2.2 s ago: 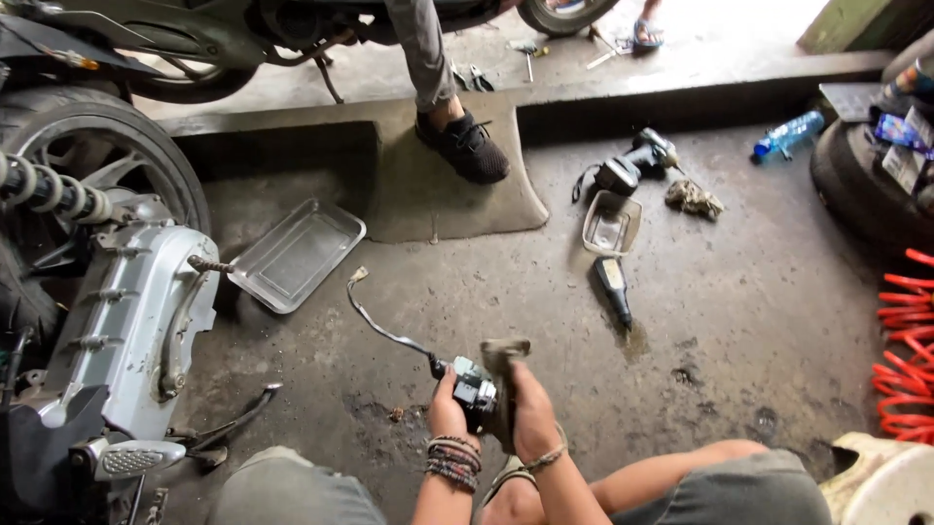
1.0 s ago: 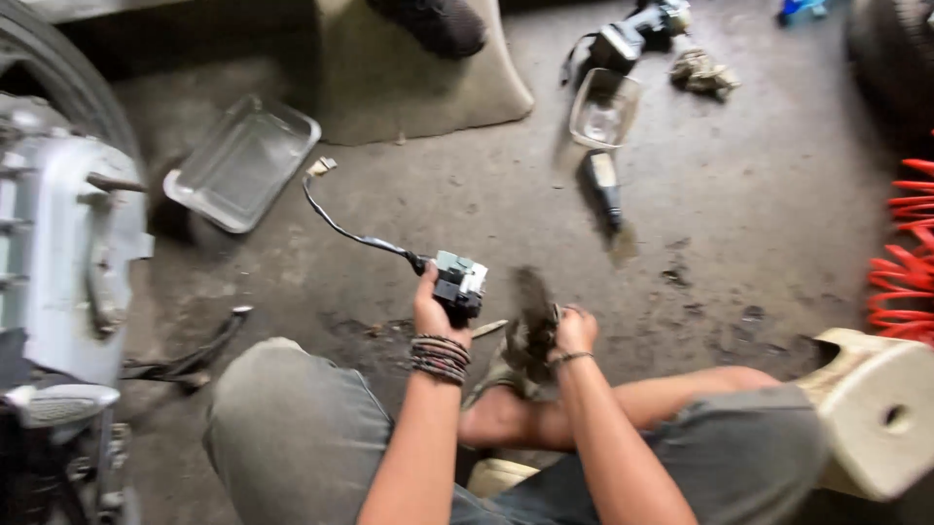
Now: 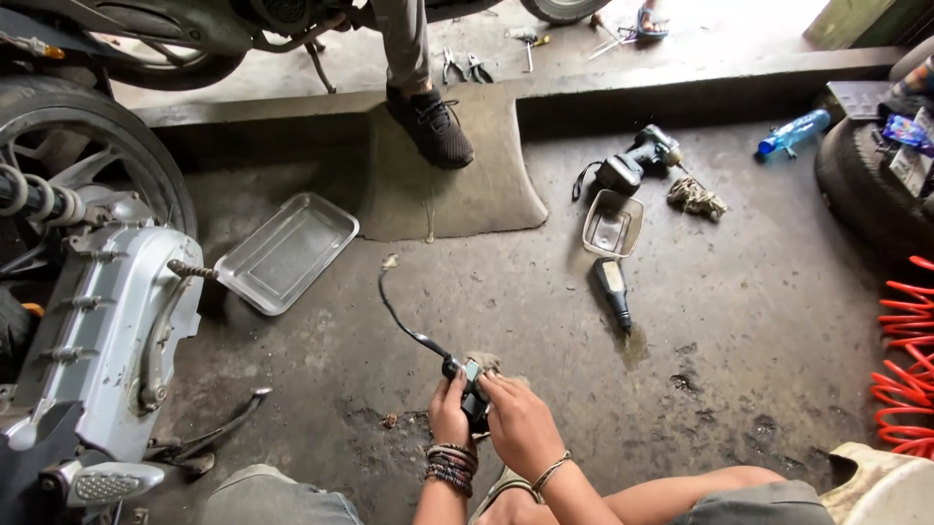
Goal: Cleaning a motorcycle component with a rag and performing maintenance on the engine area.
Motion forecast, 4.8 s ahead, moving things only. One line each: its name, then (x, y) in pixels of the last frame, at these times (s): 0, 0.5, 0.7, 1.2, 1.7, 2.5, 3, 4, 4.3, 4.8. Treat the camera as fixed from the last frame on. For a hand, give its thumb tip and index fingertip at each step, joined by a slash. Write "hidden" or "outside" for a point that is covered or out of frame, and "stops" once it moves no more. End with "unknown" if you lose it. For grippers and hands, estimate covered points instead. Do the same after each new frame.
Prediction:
ignition switch assembly with black cable: (471, 391) (479, 397) (469, 388) (454, 400) (415, 411) (420, 415) (430, 428) (399, 421) (397, 411) (375, 440)
dirty gray-brown rag: (485, 365) (514, 408) (496, 375) (491, 413) (397, 389) (436, 423) (425, 393) (403, 397) (459, 398) (411, 419)
left hand: (461, 373)/(468, 367) (468, 375)/(472, 369) (460, 372)/(469, 367) (434, 378)/(436, 366) (388, 385)/(405, 369) (393, 385)/(411, 374) (411, 389)/(431, 381) (375, 395)/(392, 385) (360, 402)/(377, 385) (333, 446)/(353, 428)
right hand: (494, 407)/(480, 379) (533, 384)/(520, 358) (480, 398)/(482, 373) (515, 382)/(508, 359) (439, 424)/(422, 386) (452, 393)/(438, 381) (439, 421)/(429, 382) (433, 426)/(411, 416) (491, 395)/(482, 372) (429, 407)/(415, 374)

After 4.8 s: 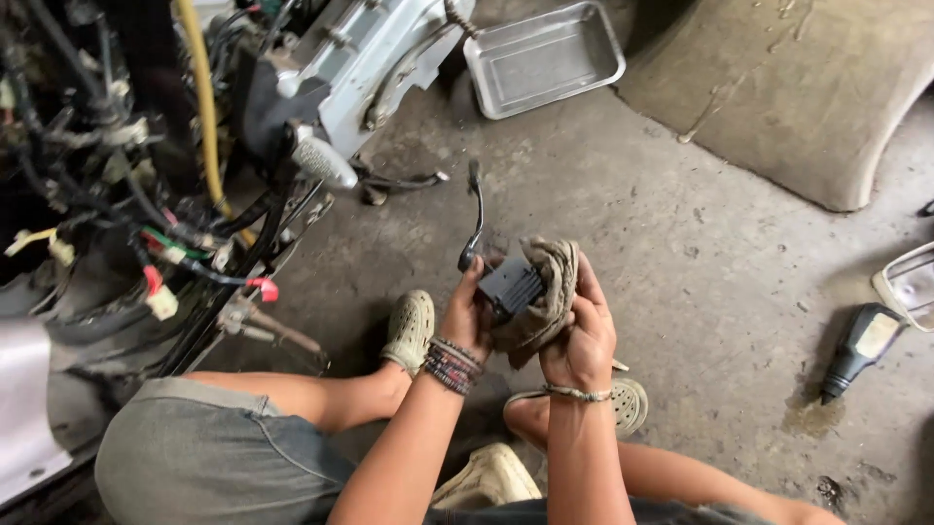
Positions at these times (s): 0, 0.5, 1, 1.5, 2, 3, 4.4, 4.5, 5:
ignition switch assembly with black cable: (505, 286) (415, 344) (377, 356) (444, 319) (452, 308) (426, 320) (393, 296) stops
dirty gray-brown rag: (547, 296) (438, 312) (490, 411) (478, 373) (479, 363) stops
white toothbrush: (619, 366) (619, 366) (619, 366) (619, 366) (569, 341) (563, 326) (541, 311) (532, 316) (509, 323)
left hand: (473, 263)/(495, 263) (392, 274)/(425, 280) (330, 318)/(370, 333) (411, 292)/(421, 310) (430, 279)/(438, 298) (434, 328)/(422, 316) (365, 272)/(357, 270) (372, 275)/(365, 273) (468, 332)/(460, 319)
right hand: (566, 299)/(576, 262) (444, 344)/(440, 307) (541, 345)/(523, 334) (499, 378)/(513, 371) (571, 357)/(584, 352) (575, 340)/(584, 334) (553, 324)/(564, 324) (548, 327)/(556, 326) (534, 334)/(534, 323)

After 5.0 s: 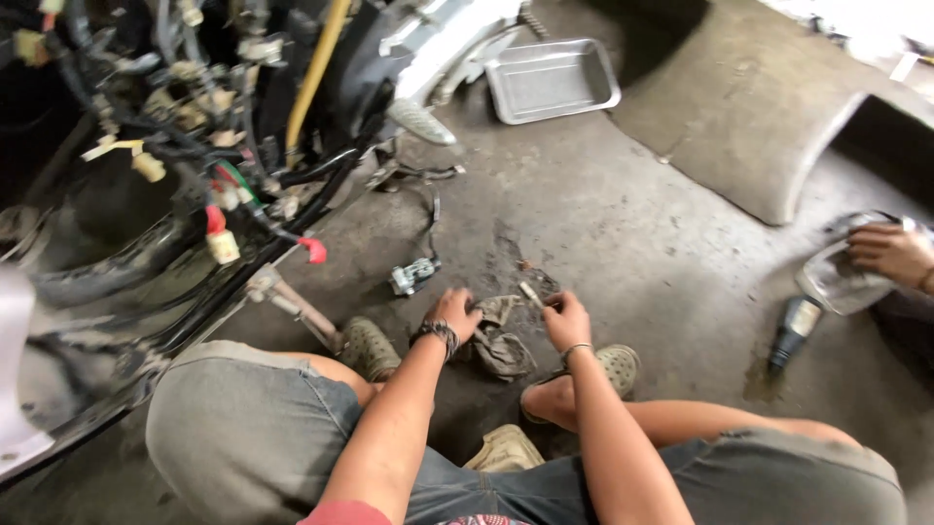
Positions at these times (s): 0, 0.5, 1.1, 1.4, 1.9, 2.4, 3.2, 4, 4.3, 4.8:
dirty gray-brown rag: (499, 338) (501, 336) (524, 306) (503, 264) (513, 277) (515, 294) (493, 270) (511, 300) (500, 252) (491, 267)
white toothbrush: (533, 298) (546, 312) (555, 286) (547, 299) (543, 294) (527, 293) (548, 306) (530, 290) (567, 297) (566, 316)
left hand: (482, 312)/(471, 301) (485, 379)/(477, 357) (497, 296)/(500, 291) (474, 263)/(470, 260) (483, 262)/(480, 257) (498, 288)/(485, 277) (466, 260)/(464, 261) (501, 292)/(498, 285) (477, 246)/(473, 241) (460, 244)/(457, 243)
right hand: (548, 312)/(546, 303) (546, 325)/(545, 319) (554, 306)/(553, 299) (547, 318)/(547, 312) (545, 315)/(545, 307) (529, 314)/(527, 305) (549, 323)/(549, 319) (532, 308)/(531, 299) (563, 317)/(564, 312) (566, 333)/(565, 327)

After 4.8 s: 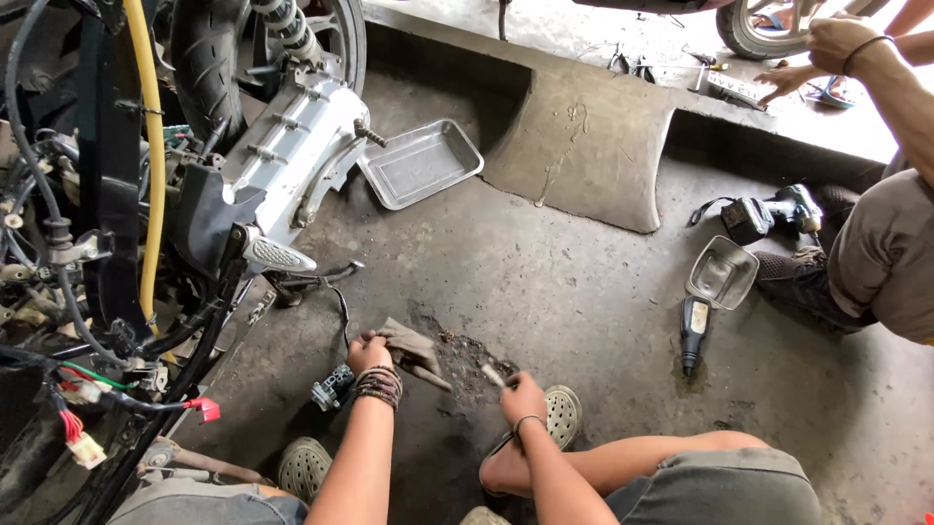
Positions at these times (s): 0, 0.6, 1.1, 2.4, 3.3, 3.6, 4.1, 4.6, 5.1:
dirty gray-brown rag: (412, 351) (421, 380) (429, 358) (456, 353) (473, 329) (471, 371) (473, 362) (438, 359) (444, 364)
white toothbrush: (496, 378) (485, 335) (481, 345) (485, 339) (496, 324) (496, 321) (487, 356) (493, 340) (472, 364)
left hand: (379, 336)/(376, 335) (401, 352)/(397, 348) (419, 343)/(417, 337) (454, 338)/(451, 325) (442, 328)/(430, 318) (466, 331)/(482, 340) (478, 342)/(507, 351) (450, 328)/(479, 340) (456, 320)/(484, 336)
right hand: (504, 390)/(503, 384) (492, 352)/(493, 346) (491, 362)/(491, 356) (471, 358)/(471, 349) (476, 340)/(481, 341) (483, 327)/(478, 335) (499, 328)/(473, 331) (510, 312)/(480, 308) (473, 327)/(440, 340)

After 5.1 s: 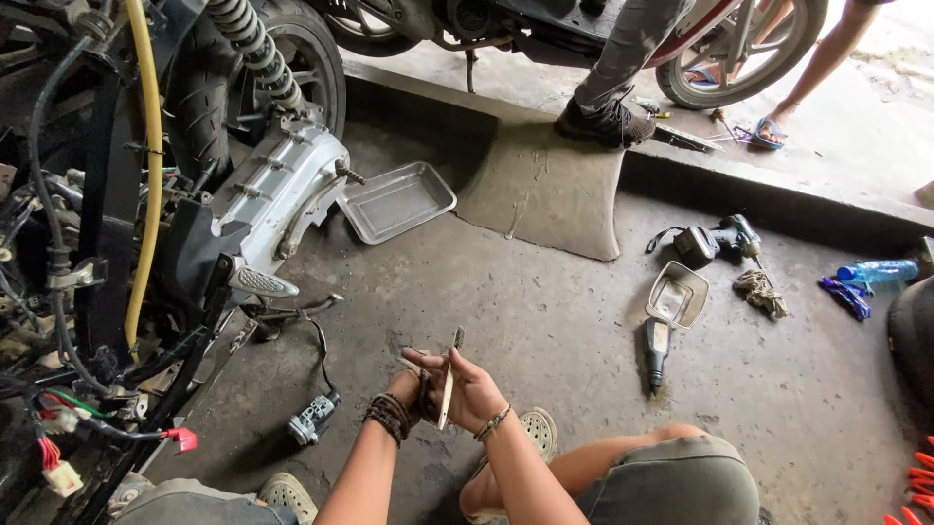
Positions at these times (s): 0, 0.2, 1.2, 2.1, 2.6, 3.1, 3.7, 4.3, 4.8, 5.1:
dirty gray-brown rag: (423, 386) (409, 376) (415, 396) (434, 387) (439, 391) (433, 403) (419, 419) (425, 423) (426, 429) (428, 421)
white toothbrush: (450, 382) (464, 366) (468, 379) stops
left hand: (434, 343)/(461, 357) (421, 343)/(448, 359) (396, 382)/(420, 378) (459, 394)/(457, 390) (461, 401)/(444, 411) (456, 404)/(430, 421) (420, 391)/(424, 412) (418, 403)/(417, 426) (420, 408)/(417, 430) (421, 413)/(420, 424)
right hand: (450, 347)/(419, 361) (471, 339)/(440, 339) (457, 389)/(494, 361) (424, 441)/(427, 420) (416, 513)/(414, 482) unknown

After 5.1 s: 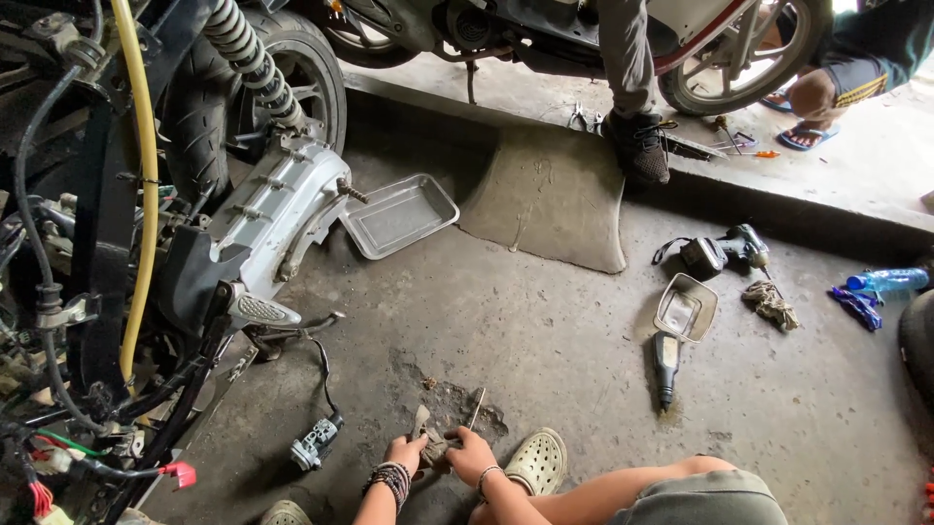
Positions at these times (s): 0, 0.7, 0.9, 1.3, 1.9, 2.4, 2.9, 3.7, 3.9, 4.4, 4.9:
dirty gray-brown rag: (433, 443) (441, 427) (438, 410) (441, 398) (446, 407) (442, 385) (453, 392) (443, 388) (465, 353) (482, 374) (522, 365)
white toothbrush: (476, 410) (469, 436) (469, 436) (469, 436) (469, 436) (469, 436) (469, 436) (469, 436) (469, 436) (469, 436) hidden
left hand: (427, 434)/(425, 445) (417, 418)/(420, 432) (409, 424)/(415, 423) (424, 397)/(413, 396) (430, 395)/(427, 392) (408, 377)/(410, 366) (409, 359)/(406, 347) (420, 351)/(420, 332) (419, 344)/(417, 326) (474, 332)/(499, 342) (478, 326)/(517, 337)
right hand: (452, 453)/(444, 439) (460, 417)/(469, 425) (472, 393)/(476, 400) (467, 389)/(470, 390) (450, 401)/(452, 406) (471, 375)/(477, 370) (482, 365)/(485, 368) (467, 377)/(461, 381) (514, 347)/(506, 353) (497, 372)/(495, 366) (481, 374)/(487, 361)

